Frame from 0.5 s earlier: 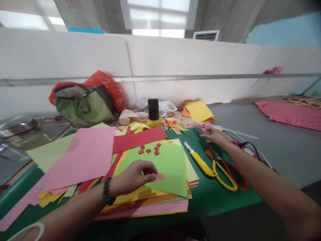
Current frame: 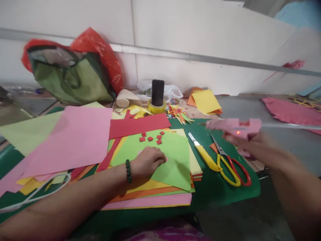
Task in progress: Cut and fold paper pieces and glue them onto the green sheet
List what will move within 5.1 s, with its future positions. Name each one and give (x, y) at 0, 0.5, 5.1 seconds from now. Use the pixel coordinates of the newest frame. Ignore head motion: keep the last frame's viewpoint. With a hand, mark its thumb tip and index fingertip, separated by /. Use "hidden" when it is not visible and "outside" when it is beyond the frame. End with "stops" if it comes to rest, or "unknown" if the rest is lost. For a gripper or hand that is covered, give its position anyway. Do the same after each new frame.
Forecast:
pink glue gun: hidden (189, 160) (204, 129)
small pink paper strip: (164, 165) (164, 163) (162, 148)
left hand: (164, 159)/(165, 163) (159, 158)/(162, 159) (165, 147)/(159, 149)

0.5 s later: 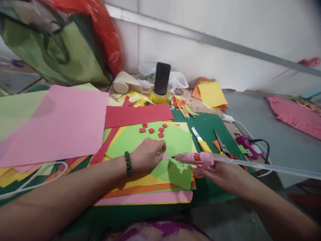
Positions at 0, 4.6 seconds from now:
pink glue gun: (198, 159) (216, 125)
small pink paper strip: (165, 157) (167, 143)
left hand: (159, 153)/(163, 154) (170, 142)/(162, 144)

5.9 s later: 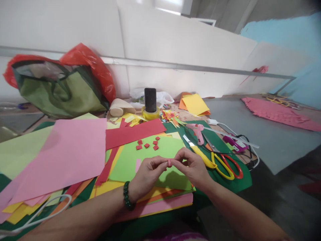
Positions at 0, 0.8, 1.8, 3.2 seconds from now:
left hand: (172, 162)/(175, 167) (169, 164)/(171, 168) (146, 162)/(147, 160) (139, 166)/(139, 168)
right hand: (169, 160)/(176, 165) (169, 163)/(175, 151) (179, 149)/(178, 149) (173, 164)/(170, 165)

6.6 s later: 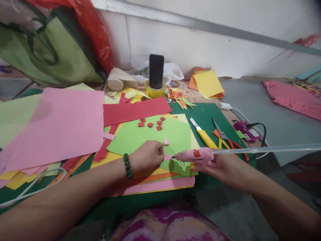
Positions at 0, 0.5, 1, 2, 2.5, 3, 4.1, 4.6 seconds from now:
pink glue gun: hidden (197, 156) (202, 140) (211, 114) stops
small pink paper strip: (168, 157) (167, 157) (171, 146) (174, 145) (174, 145) (175, 146) hidden hidden
left hand: (162, 156)/(160, 161) (162, 157)/(160, 162) (175, 147)/(165, 150) (179, 149)/(171, 153) (177, 148)/(176, 155) (175, 148)/(177, 157) (149, 148)/(149, 143) (148, 147)/(153, 147)

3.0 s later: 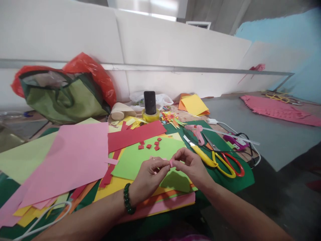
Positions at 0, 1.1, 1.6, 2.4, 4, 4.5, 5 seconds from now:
pink glue gun: (197, 131) (197, 131) (197, 131) (197, 131) (196, 131) (194, 145) (190, 167)
small pink paper strip: (172, 163) hidden hidden hidden (149, 136) stops
small pink paper strip: hidden (152, 171) (152, 171) (154, 144) (169, 173) (165, 172) (166, 176)
left hand: (171, 164)/(174, 173) (150, 169)/(150, 163) (149, 167)/(153, 167) (156, 146)/(151, 149) (171, 173)/(168, 177) (165, 171)/(162, 175) (160, 172)/(160, 175)
right hand: (170, 161)/(175, 161) (170, 146)/(170, 143) (169, 145)/(170, 142) (166, 139)/(164, 140) (197, 137)/(207, 143) unknown

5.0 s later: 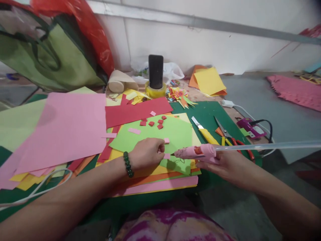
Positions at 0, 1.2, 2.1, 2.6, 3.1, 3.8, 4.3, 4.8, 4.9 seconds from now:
pink glue gun: (199, 153) (192, 153) (204, 120) (208, 107) stops
small pink paper strip: (167, 157) (166, 157) (166, 157) (165, 136) (175, 145) (175, 143) (175, 142) (176, 146) (176, 148)
left hand: (161, 153)/(162, 156) (160, 153)/(161, 156) (168, 155)/(165, 155) (170, 136)/(158, 137) (178, 147)/(168, 150) (176, 145)/(173, 151) (173, 144)/(173, 148) (175, 147)/(175, 149) (177, 150)/(177, 153)
right hand: (193, 161)/(198, 164) (192, 160)/(210, 170) unknown

